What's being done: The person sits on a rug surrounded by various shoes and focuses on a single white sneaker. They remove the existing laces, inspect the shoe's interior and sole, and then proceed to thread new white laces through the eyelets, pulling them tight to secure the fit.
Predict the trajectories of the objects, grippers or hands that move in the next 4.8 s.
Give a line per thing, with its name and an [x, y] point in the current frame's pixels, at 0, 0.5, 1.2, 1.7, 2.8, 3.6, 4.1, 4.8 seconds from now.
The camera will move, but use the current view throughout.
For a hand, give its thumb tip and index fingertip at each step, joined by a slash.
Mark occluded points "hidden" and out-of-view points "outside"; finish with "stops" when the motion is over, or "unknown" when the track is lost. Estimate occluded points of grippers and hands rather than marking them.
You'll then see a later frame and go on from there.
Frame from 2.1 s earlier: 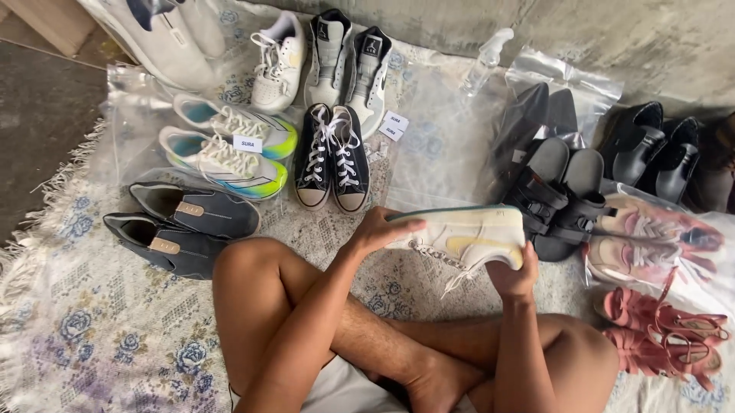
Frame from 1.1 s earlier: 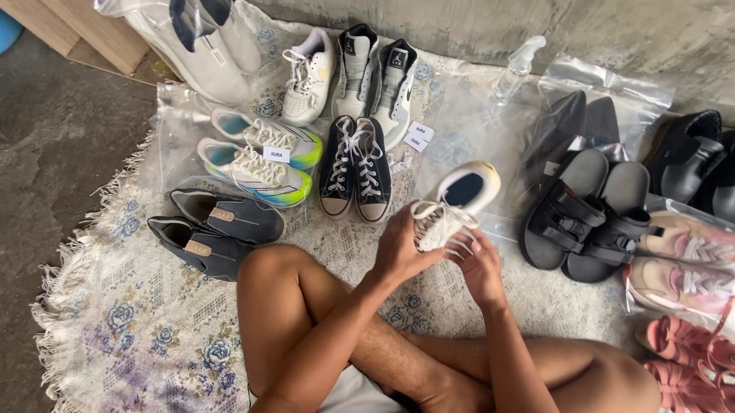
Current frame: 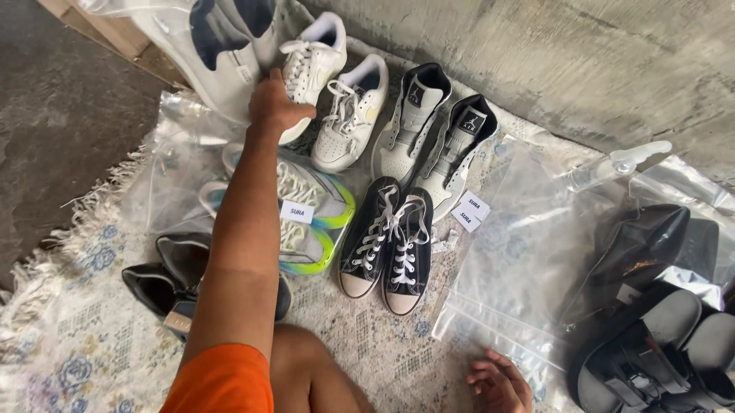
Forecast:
white sneaker with teal sole: [305, 71] [316, 74] [305, 92] stops
white sneaker with teal sole: [350, 114] [350, 114] [352, 97] [346, 87] outside outside outside outside
white shoelace: [341, 107] [341, 107] [341, 107] [335, 66] outside outside outside outside
left hand: [309, 115]/[281, 83] [309, 103]/[296, 92] [354, 146]/[315, 108] [363, 153]/[327, 102] outside/[466, 394] outside/[501, 399] outside/[491, 412] outside/[399, 406]
right hand: [496, 373]/[487, 354] [489, 367]/[481, 349] [490, 357]/[482, 341] [491, 364]/[483, 349] outside outside outside outside

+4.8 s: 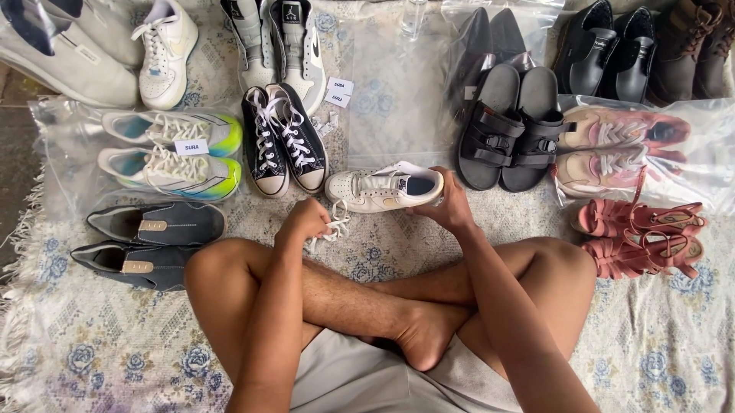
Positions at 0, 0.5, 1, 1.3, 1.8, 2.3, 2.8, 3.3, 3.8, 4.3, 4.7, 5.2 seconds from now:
white sneaker with teal sole: [385, 189] [385, 190] [393, 186] [393, 189] [391, 194] [382, 187] [377, 186] [376, 177] [403, 189] [392, 189] [382, 121] [352, 127]
white shoelace: [334, 221] [322, 213] [312, 196] stops
left hand: [328, 234]/[331, 228] [311, 202]/[311, 199] [368, 211]/[362, 161] [367, 207]/[359, 162] [387, 192]/[370, 188] [321, 166]/[322, 168] [319, 162]/[322, 162] [351, 170]/[353, 166] [367, 167]/[375, 166] [343, 144]/[347, 139] [330, 128]/[365, 131] [325, 134]/[338, 131]
right hand: [409, 210]/[431, 169] [406, 211]/[429, 170] [411, 207]/[433, 168] [401, 210]/[426, 174] [397, 217]/[419, 181] [403, 211]/[428, 173] [393, 219]/[411, 183] [396, 219]/[416, 165] [396, 229]/[388, 192] [395, 206]/[398, 186] [369, 145]/[407, 128] [344, 152]/[381, 130]

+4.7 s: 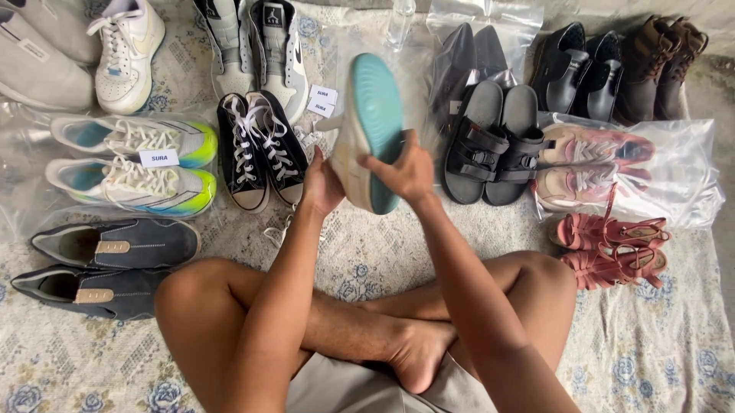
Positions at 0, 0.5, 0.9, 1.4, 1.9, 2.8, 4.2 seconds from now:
white sneaker with teal sole: [370, 134] [337, 139] [362, 155] [395, 178] [406, 187] [400, 198] [380, 201]
left hand: [314, 140]/[350, 143] [306, 145]/[321, 142] [313, 139]/[321, 138] [323, 121]/[335, 122] [368, 175]/[388, 152] [384, 234]/[373, 182] [348, 209]/[360, 171]
right hand: [358, 160]/[396, 142] [330, 167]/[368, 143] [354, 183]/[388, 160] [412, 181]/[399, 186] [436, 170]/[405, 180] [448, 171]/[424, 186] [407, 216]/[419, 187]

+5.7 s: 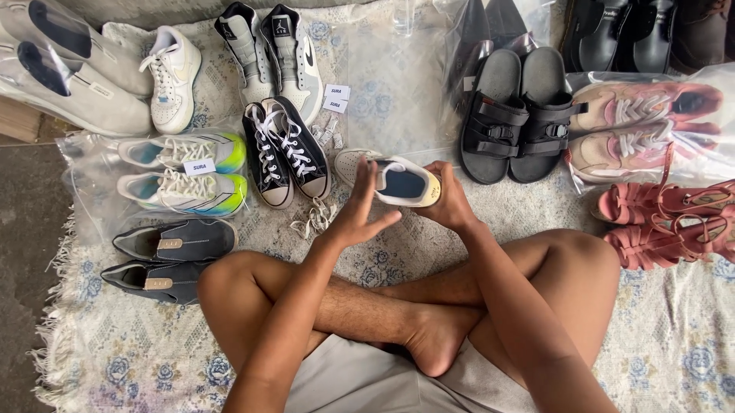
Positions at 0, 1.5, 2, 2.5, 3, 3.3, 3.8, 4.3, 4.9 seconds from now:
left hand: [401, 211]/[376, 158] [374, 202]/[381, 183] [368, 204]/[367, 179] [388, 196]/[383, 190] [396, 190]/[383, 174] [369, 171]/[372, 163] [359, 155]/[363, 157] [358, 156]/[362, 156] [384, 201]/[376, 165]
right hand: [411, 205]/[430, 169] [413, 189]/[406, 177] [408, 183]/[399, 177] [402, 202]/[393, 186] [401, 175]/[398, 171] [402, 167]/[403, 168] [391, 140]/[392, 149] [382, 161]/[386, 145] [399, 179]/[390, 163]

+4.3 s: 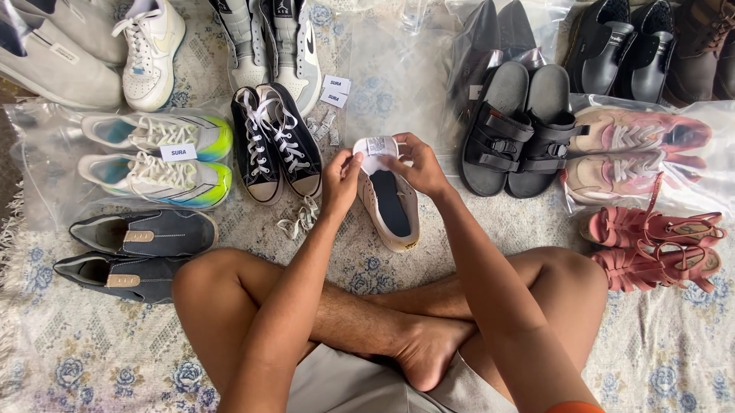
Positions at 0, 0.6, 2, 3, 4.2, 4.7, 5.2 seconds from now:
white sneaker with teal sole: [388, 195] [386, 193] [386, 192] [386, 191] [363, 198] [353, 192] [361, 193]
left hand: [357, 154]/[361, 154] [381, 203]/[376, 166] [392, 215]/[384, 212] [378, 210]/[362, 182] [384, 187]/[319, 136] [304, 168]/[306, 164] [302, 166]/[301, 163]
right hand: [381, 161]/[387, 145] [398, 182]/[390, 165] [401, 219]/[393, 201] [403, 204]/[408, 179] [386, 245]/[388, 195] [387, 223]/[390, 192] [403, 212]/[398, 187]

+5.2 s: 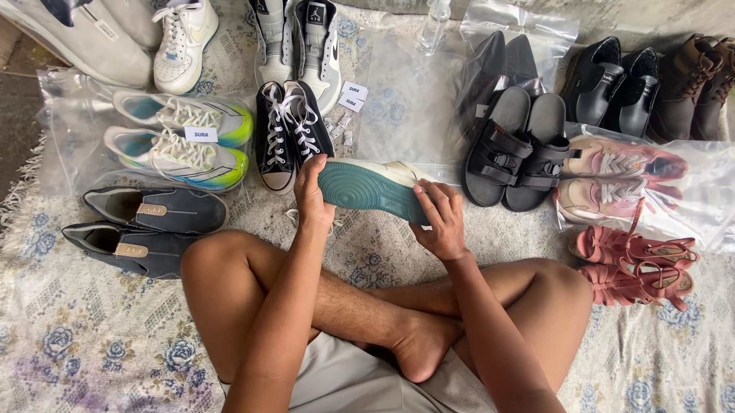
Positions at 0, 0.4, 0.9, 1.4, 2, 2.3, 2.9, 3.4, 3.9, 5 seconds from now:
white sneaker with teal sole: [374, 190] [384, 189] [401, 193] [403, 194] [399, 199] [405, 184] [396, 182] [393, 194] stops
left hand: [321, 160]/[320, 158] [321, 164]/[328, 159] [364, 177]/[353, 168] [371, 180]/[355, 167] [416, 203]/[396, 164] [371, 168]/[339, 159] [385, 202]/[373, 163] [392, 207]/[386, 180] [377, 193]/[373, 178] [383, 199]/[384, 184]
right hand: [412, 213]/[413, 187] [428, 218]/[452, 164] [446, 194]/[453, 172] [437, 192]/[441, 180] [420, 201]/[436, 182] [428, 210]/[456, 169] [384, 223]/[412, 187] [408, 215]/[414, 191] [421, 197]/[431, 172] [414, 186]/[414, 179]

